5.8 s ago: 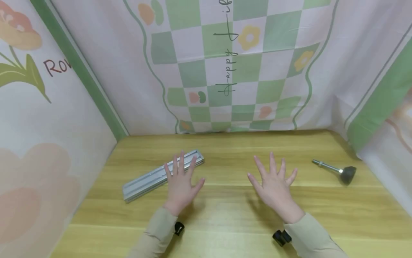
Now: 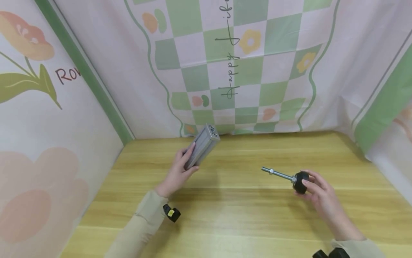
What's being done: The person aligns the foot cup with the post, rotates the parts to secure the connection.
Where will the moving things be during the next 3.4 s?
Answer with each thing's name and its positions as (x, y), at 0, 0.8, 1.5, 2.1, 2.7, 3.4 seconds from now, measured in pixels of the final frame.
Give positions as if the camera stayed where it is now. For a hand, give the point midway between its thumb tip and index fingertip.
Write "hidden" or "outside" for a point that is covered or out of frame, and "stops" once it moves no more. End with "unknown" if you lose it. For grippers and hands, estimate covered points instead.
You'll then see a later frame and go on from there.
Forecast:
silver aluminum profile post: (196, 154) (218, 162) (222, 165) stops
black foot cup with threaded rod: (292, 179) (295, 177) (292, 176) (290, 161) (275, 112) (243, 99)
left hand: (205, 155) (226, 163) (230, 156) (228, 161) stops
right hand: (311, 177) (315, 175) (311, 173) (309, 156) (293, 99) (254, 79)

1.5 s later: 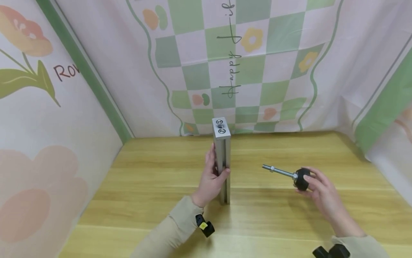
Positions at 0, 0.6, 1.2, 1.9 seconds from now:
black foot cup with threaded rod: (293, 176) (292, 161) (278, 112) (247, 98)
right hand: (312, 173) (311, 156) (296, 98) (257, 78)

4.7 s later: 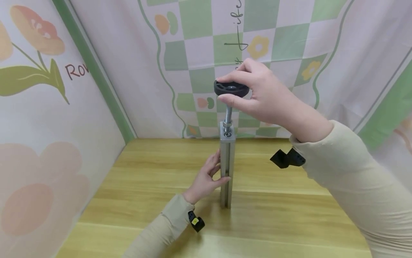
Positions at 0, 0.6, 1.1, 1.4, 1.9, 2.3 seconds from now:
right hand: (229, 92) (230, 91) (237, 78) (241, 76) (242, 80) (239, 82)

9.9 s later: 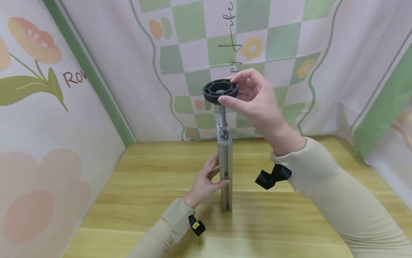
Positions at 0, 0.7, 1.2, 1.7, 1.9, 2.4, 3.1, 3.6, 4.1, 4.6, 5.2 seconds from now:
right hand: (235, 92) (241, 74) (236, 82) (240, 87) (239, 88) (237, 91) (235, 95) (232, 95) (234, 78) (231, 84) (231, 86)

